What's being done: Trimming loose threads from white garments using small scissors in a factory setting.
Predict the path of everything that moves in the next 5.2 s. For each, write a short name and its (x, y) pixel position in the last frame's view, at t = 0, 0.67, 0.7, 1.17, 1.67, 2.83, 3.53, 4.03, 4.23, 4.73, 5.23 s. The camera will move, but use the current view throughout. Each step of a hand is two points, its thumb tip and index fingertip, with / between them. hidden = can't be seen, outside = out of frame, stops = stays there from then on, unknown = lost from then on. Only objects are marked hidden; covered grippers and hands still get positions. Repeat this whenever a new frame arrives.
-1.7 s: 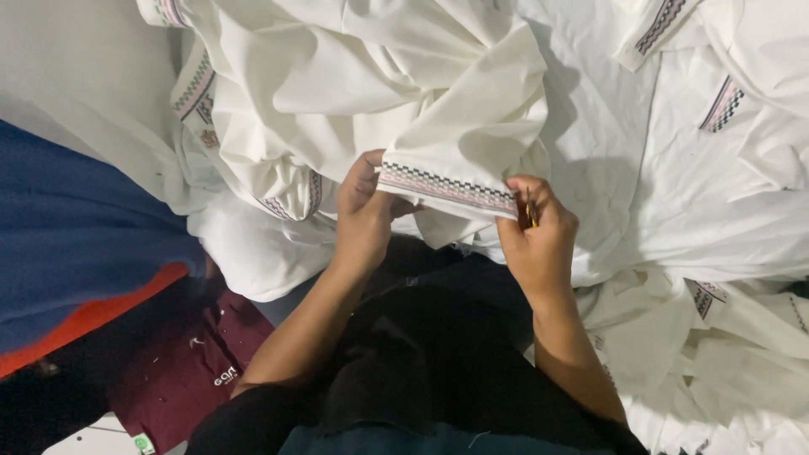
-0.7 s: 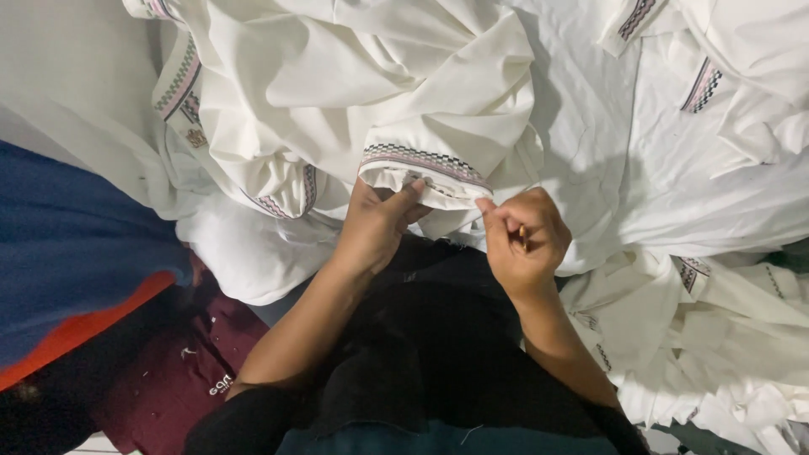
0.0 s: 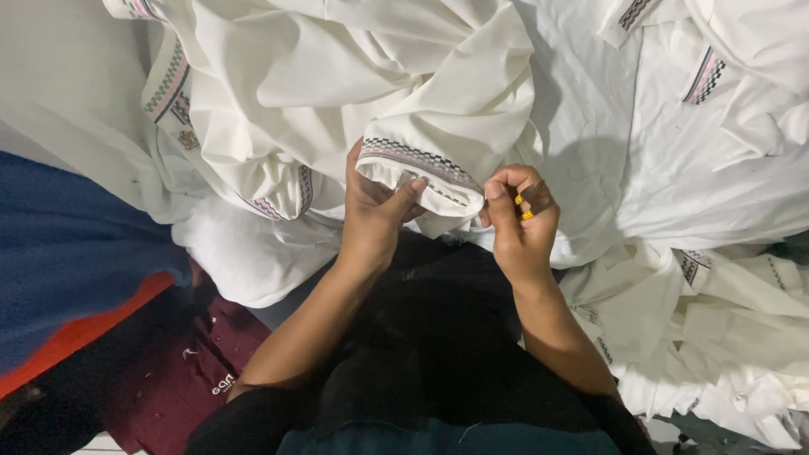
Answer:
white garment with patterned trim: (356, 95) (358, 93) (359, 93) (360, 96) (360, 91) (403, 83) (412, 94) (413, 93) (452, 58) (546, 85) (525, 97)
small yellow-handled scissors: (523, 209) (475, 229) (473, 227) (493, 204) (495, 213) outside (513, 151) (606, 114) (749, 136) (773, 148) (606, 182)
left hand: (423, 179)/(374, 133) (415, 183)/(354, 135) (416, 183)/(357, 135) (419, 182)/(373, 140) (417, 183)/(372, 139) (285, 66)/(268, 47) (393, 178)/(392, 161) (190, 103)/(178, 99) outside (320, 92)/(372, 38) (405, 149)/(421, 114)
right hand: (491, 182)/(484, 191) (452, 193)/(454, 186) (453, 191)/(455, 186) (477, 182)/(474, 190) (474, 192)/(471, 196) outside (479, 146)/(477, 136) (562, 94)/(577, 93) outside (707, 117)/(797, 75) (541, 151)/(554, 145)

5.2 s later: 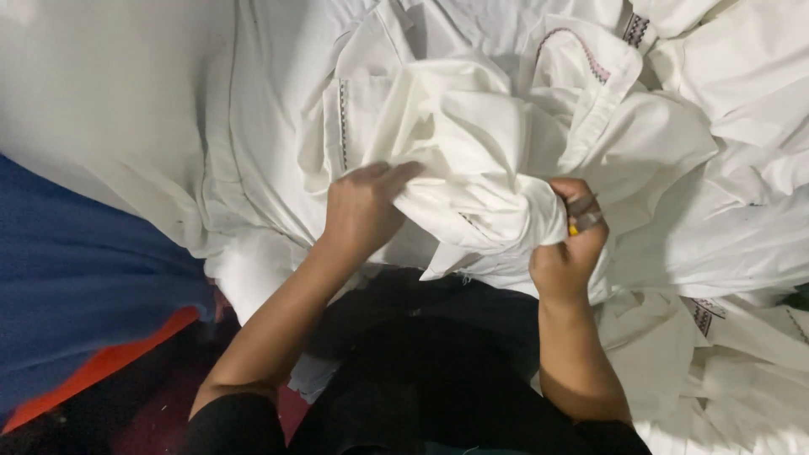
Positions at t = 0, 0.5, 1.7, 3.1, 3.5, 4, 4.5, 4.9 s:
white garment with patterned trim: (506, 152) (524, 175) (505, 145) stops
small yellow-handled scissors: (580, 224) (738, 239) (506, 228) (497, 224) (486, 228) (500, 230) (492, 231) (486, 232)
left hand: (405, 195)/(418, 166) (435, 249)/(454, 211) (426, 199)/(420, 186) (444, 218)/(439, 191) (411, 180)/(413, 155) (420, 198)/(415, 191) (442, 222)/(432, 223) (418, 198)/(418, 196)
right hand: (521, 197)/(533, 192) (691, 181)/(706, 194) (465, 214)/(468, 210) (481, 212)/(481, 213) (469, 224)/(477, 220) (472, 218)/(489, 209) (453, 208)/(482, 186) (453, 219)/(468, 194)

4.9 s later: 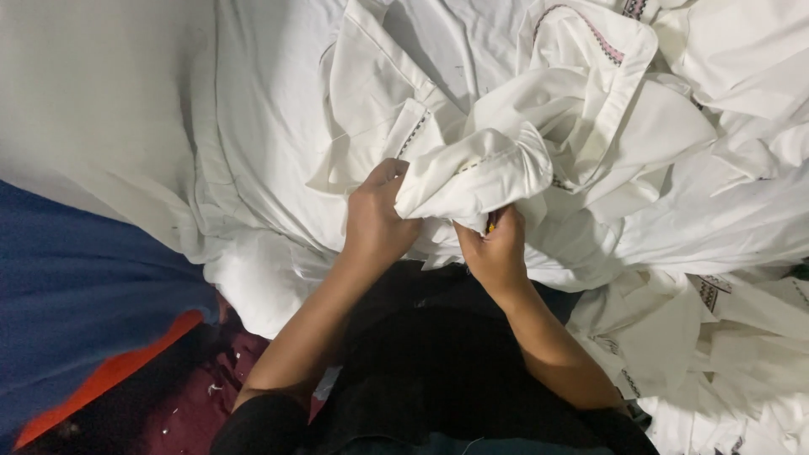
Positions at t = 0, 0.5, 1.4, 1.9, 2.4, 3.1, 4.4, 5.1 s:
white garment with patterned trim: (503, 136) (501, 134) (503, 139) (500, 134) (505, 137) (529, 161) (532, 151) (530, 155)
small yellow-handled scissors: (490, 224) (493, 224) (497, 224) (516, 187) hidden hidden hidden hidden
left hand: (419, 192)/(419, 190) (423, 212)/(423, 186) (415, 200)/(411, 179) (422, 194)/(404, 169) (450, 209)/(434, 189) (504, 243)/(506, 233) (535, 300)/(573, 250) (434, 155)/(424, 156)
right hand: (456, 212)/(471, 186) (463, 203)/(474, 178) (456, 221)/(471, 191) (461, 198)/(476, 166) (462, 202)/(473, 166) (474, 198)/(491, 153) (499, 192)/(530, 158) (517, 216)/(536, 192)

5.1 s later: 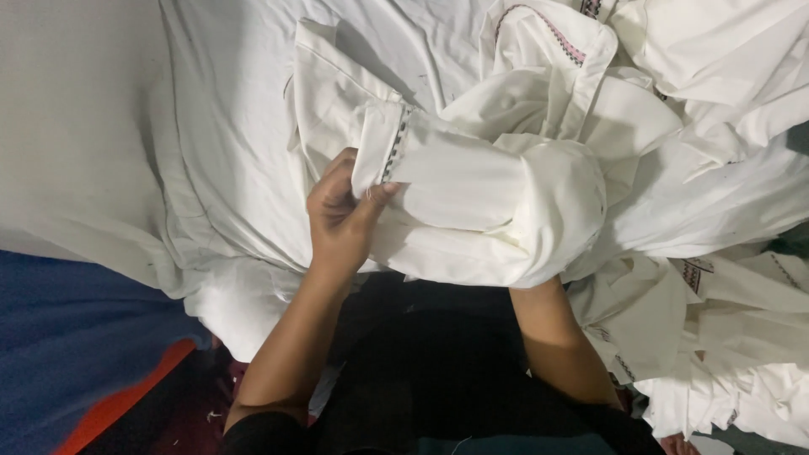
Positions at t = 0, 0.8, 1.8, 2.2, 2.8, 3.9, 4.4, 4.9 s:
white garment with patterned trim: (499, 164) (488, 161) (474, 146) (473, 149) (456, 148) (459, 149) (462, 152) (466, 154)
small yellow-handled scissors: hidden hidden (485, 224) (482, 200) (479, 163) (498, 219) (514, 220) (592, 222)
left hand: (400, 180)/(390, 182) (456, 278)/(403, 171) (399, 188)/(394, 161) (420, 213)/(410, 180) (398, 226)/(417, 194) (384, 192)/(383, 179) (386, 154)/(366, 149) (254, 122)/(214, 105)
right hand: (496, 222)/(513, 195) (497, 225)/(511, 198) (451, 222)/(462, 184) (442, 228)/(452, 188) (442, 182)/(446, 162) (466, 199)/(467, 199) (467, 210)/(479, 206) (582, 193)/(574, 194)

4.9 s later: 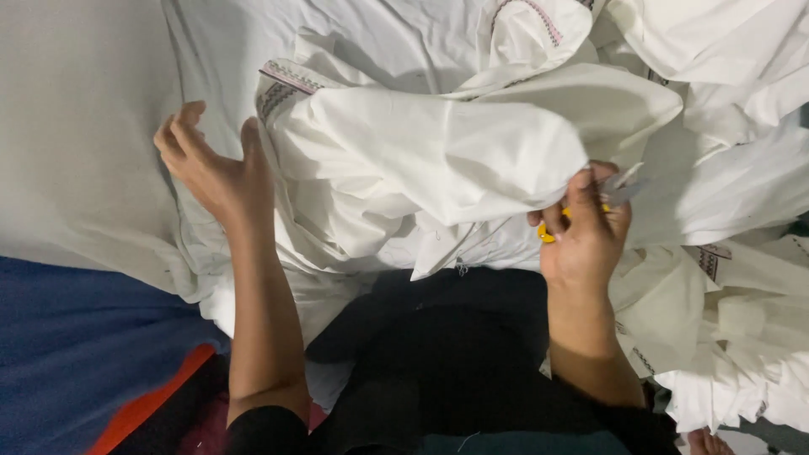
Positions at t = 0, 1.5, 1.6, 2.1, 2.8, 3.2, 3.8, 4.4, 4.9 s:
white garment with patterned trim: (461, 145) (426, 152) (423, 153) (425, 154) (432, 156) (438, 156) (443, 159) (414, 157) (425, 161)
small yellow-handled scissors: (592, 206) (515, 255) (518, 265) (520, 234) (525, 240) (542, 230) (523, 271) (530, 242) (535, 220)
left hand: (255, 126)/(215, 111) (428, 254)/(438, 203) (433, 248)/(442, 215) (413, 217)/(410, 210) (437, 255)/(399, 217) (397, 248)/(409, 218) (364, 202)/(370, 139) (360, 249)/(367, 239) (267, 135)/(270, 137)
right hand: (580, 177)/(572, 179) (480, 229)/(478, 239) (491, 233)/(490, 237) (496, 232)/(504, 217) (479, 246)/(484, 203) (515, 242)/(513, 209) (511, 225)/(540, 196) (425, 144)/(429, 118) (506, 183)/(521, 177)

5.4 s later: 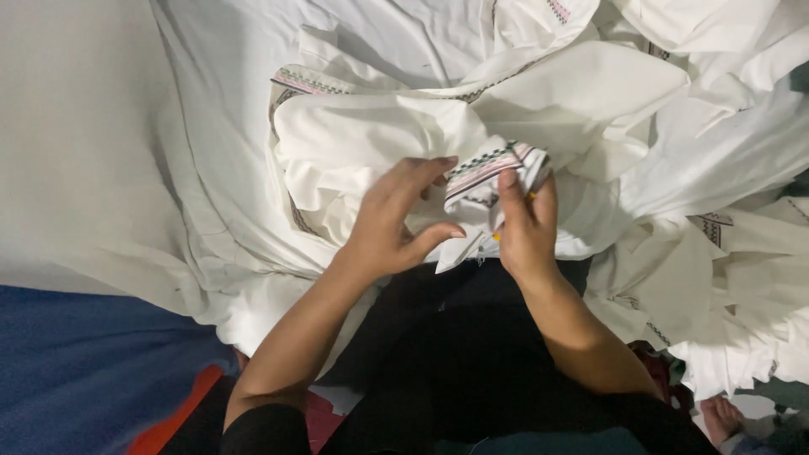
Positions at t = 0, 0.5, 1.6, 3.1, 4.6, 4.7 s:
white garment with patterned trim: (449, 133) (430, 135) (430, 136) (433, 132) stops
small yellow-handled scissors: (521, 209) (504, 186) (497, 213) (441, 245) (439, 234) (438, 234)
left hand: (461, 220)/(446, 160) (414, 207)/(406, 160) (391, 185)/(398, 173) (412, 192)/(409, 193) (411, 197)/(411, 201) (410, 197)/(409, 200)
right hand: (515, 171)/(511, 163) (488, 171)/(473, 159) (456, 194)/(460, 197) (444, 235)/(417, 225) (439, 222)/(419, 220) (440, 224)/(419, 222)

